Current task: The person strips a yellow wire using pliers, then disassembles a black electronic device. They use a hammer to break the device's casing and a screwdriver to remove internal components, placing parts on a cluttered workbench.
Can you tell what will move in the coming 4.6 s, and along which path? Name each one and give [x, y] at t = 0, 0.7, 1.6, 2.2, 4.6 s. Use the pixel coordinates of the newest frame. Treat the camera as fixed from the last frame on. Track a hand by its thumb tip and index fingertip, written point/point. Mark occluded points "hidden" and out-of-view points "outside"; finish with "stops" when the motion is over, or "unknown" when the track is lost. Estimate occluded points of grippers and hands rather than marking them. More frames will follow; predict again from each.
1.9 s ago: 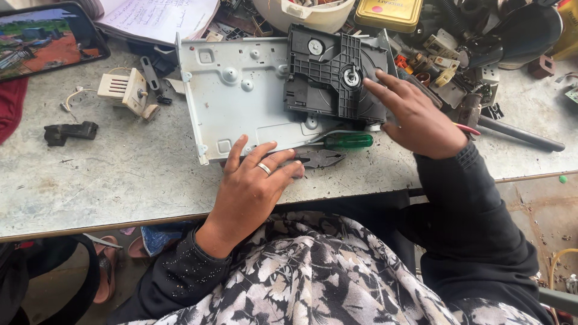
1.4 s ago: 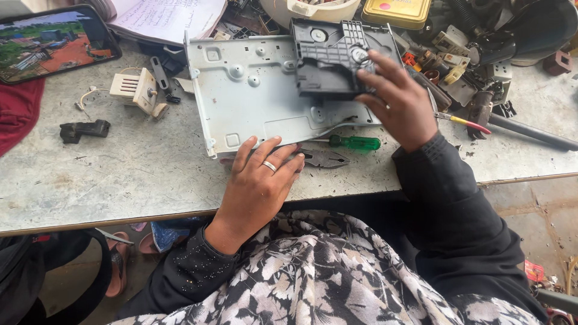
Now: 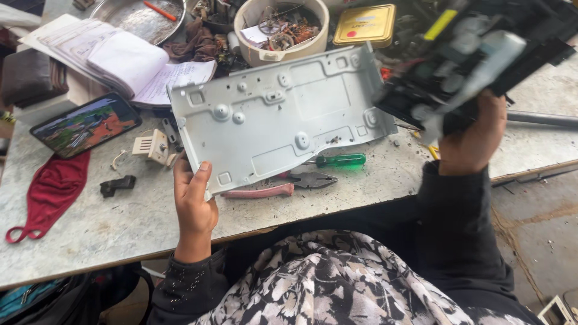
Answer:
black disc drive mechanism: [474, 63] [453, 78] [363, 139] stops
grey sheet-metal chassis tray: [282, 117] [284, 44] [349, 87] [539, 51] hidden
left hand: [205, 168]/[203, 148] [192, 72]/[195, 66] [231, 125]/[231, 109] [258, 170]/[260, 119] [232, 195]/[229, 184]
right hand: [487, 92]/[481, 81] [463, 108]/[447, 95] [418, 117]/[429, 87] [499, 153]/[500, 139] unknown

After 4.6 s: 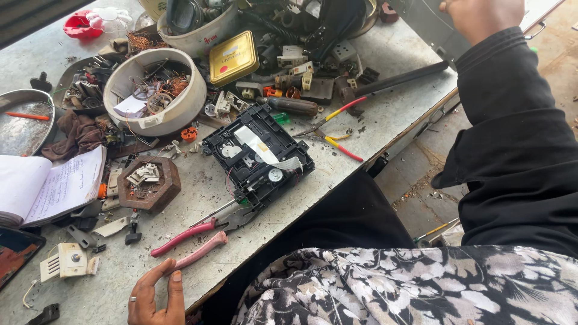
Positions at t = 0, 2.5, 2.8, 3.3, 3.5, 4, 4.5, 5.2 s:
black disc drive mechanism: [257, 155] [257, 155] [257, 155] [228, 172] [230, 136] [213, 186] [221, 201] [212, 207]
left hand: [178, 274]/[169, 265] [175, 283]/[170, 279] [180, 285]/[167, 280] [208, 273]/[189, 248] [182, 271]/[158, 253] [183, 264]/[147, 251] [234, 244]/[196, 214] [194, 228]/[182, 205]

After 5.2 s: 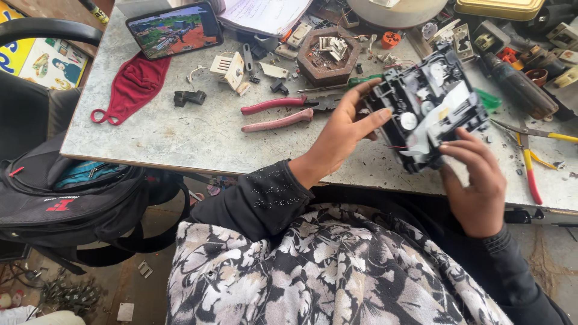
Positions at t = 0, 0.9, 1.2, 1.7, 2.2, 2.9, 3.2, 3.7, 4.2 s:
black disc drive mechanism: [428, 108] [386, 125] [390, 128] [390, 127] [399, 127] [414, 130] [416, 127] [395, 126] [407, 122]
left hand: [381, 111]/[378, 83] [360, 152]/[357, 147] [335, 138]/[347, 132] [352, 154]/[362, 132] [353, 176]/[349, 171] [360, 206]/[359, 198] [376, 182]/[384, 160] [380, 191]/[386, 150] [406, 194]/[409, 150]
right hand: [439, 167]/[439, 150] [410, 176]/[410, 157] [409, 176]/[406, 159] [407, 176]/[407, 154] [377, 199]/[375, 175] [422, 193]/[432, 185] [491, 183]/[502, 175] outside [554, 175]/[561, 164]

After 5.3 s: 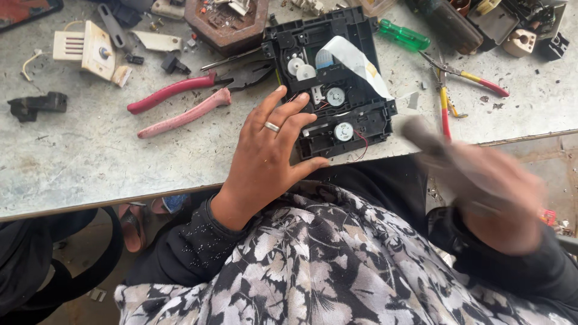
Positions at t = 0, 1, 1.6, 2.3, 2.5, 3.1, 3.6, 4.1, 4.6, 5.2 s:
black disc drive mechanism: [330, 83] [329, 79] [337, 78] [371, 105] [386, 103] [360, 77] [376, 95] [363, 123] [341, 108] [319, 93]
claw hammer with dark handle: [461, 172] [498, 107] [523, 108] [540, 102] stops
left hand: [326, 163]/[312, 117] [329, 162]/[317, 109] [337, 155]/[356, 110] [348, 169]/[327, 90] [360, 180]/[340, 100] [372, 173]/[349, 103] [356, 146]/[352, 84] [312, 134]/[305, 101] [292, 121]/[288, 92] [286, 120]/[271, 83]
right hand: [414, 168]/[413, 146] [489, 116]/[505, 83] [490, 114]/[500, 92] [360, 175]/[400, 120] [359, 198]/[408, 122] [357, 192]/[391, 140] [404, 152]/[419, 112] [437, 133]/[434, 105] [416, 113]/[425, 73] [404, 140]/[420, 99]

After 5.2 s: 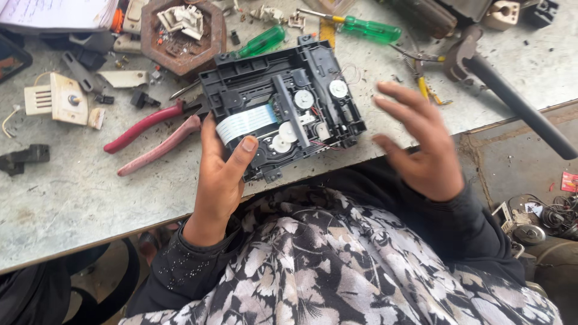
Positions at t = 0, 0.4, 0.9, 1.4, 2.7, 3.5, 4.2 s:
black disc drive mechanism: [282, 107] [275, 106] [275, 111] [276, 111] [263, 110] [310, 136] [307, 133]
claw hammer with dark handle: [508, 94] [517, 93] [526, 64] [534, 58] [383, 149] [449, 132] hidden
left hand: [249, 140]/[234, 103] [247, 141]/[223, 99] [243, 142]/[221, 102] [247, 137]/[216, 114] [236, 128]/[216, 104] [307, 188]/[327, 177] [303, 185]/[324, 171]
right hand: [377, 140]/[384, 98] [497, 92]/[507, 71] [506, 75]/[515, 53] [521, 81]/[535, 60] [394, 172]/[389, 135] [441, 163]/[451, 123] [403, 140]/[396, 117]

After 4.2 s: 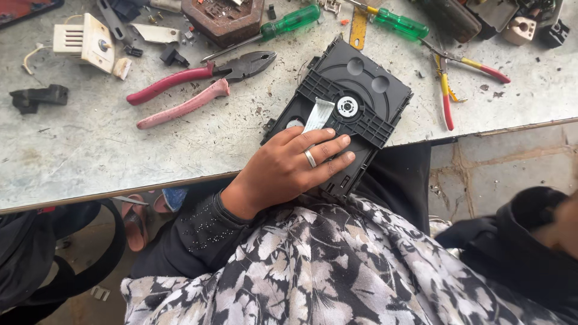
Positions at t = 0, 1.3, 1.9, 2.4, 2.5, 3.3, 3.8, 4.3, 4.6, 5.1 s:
black disc drive mechanism: [339, 116] [293, 57] [283, 65] [313, 62] [317, 64] [276, 69] [265, 74] [263, 78] [263, 75] [259, 71]
claw hammer with dark handle: hidden [472, 111] [429, 74] [440, 75] stops
left hand: [327, 166]/[349, 155] [249, 104]/[240, 79] [229, 91]/[230, 68] [249, 130]/[258, 80] [221, 152]/[253, 73] [252, 112]/[209, 53] [241, 95]/[207, 58] [256, 105]/[231, 77] [258, 104]/[234, 78] [256, 107]/[233, 84]
right hand: [428, 136]/[426, 112] [464, 139]/[496, 100] [394, 84]/[403, 48] [316, 113]/[302, 95] [318, 121]/[295, 113] [353, 160]/[335, 155] [348, 165]/[338, 155] [346, 149]/[355, 119] [358, 145]/[362, 112] [353, 142]/[356, 115]

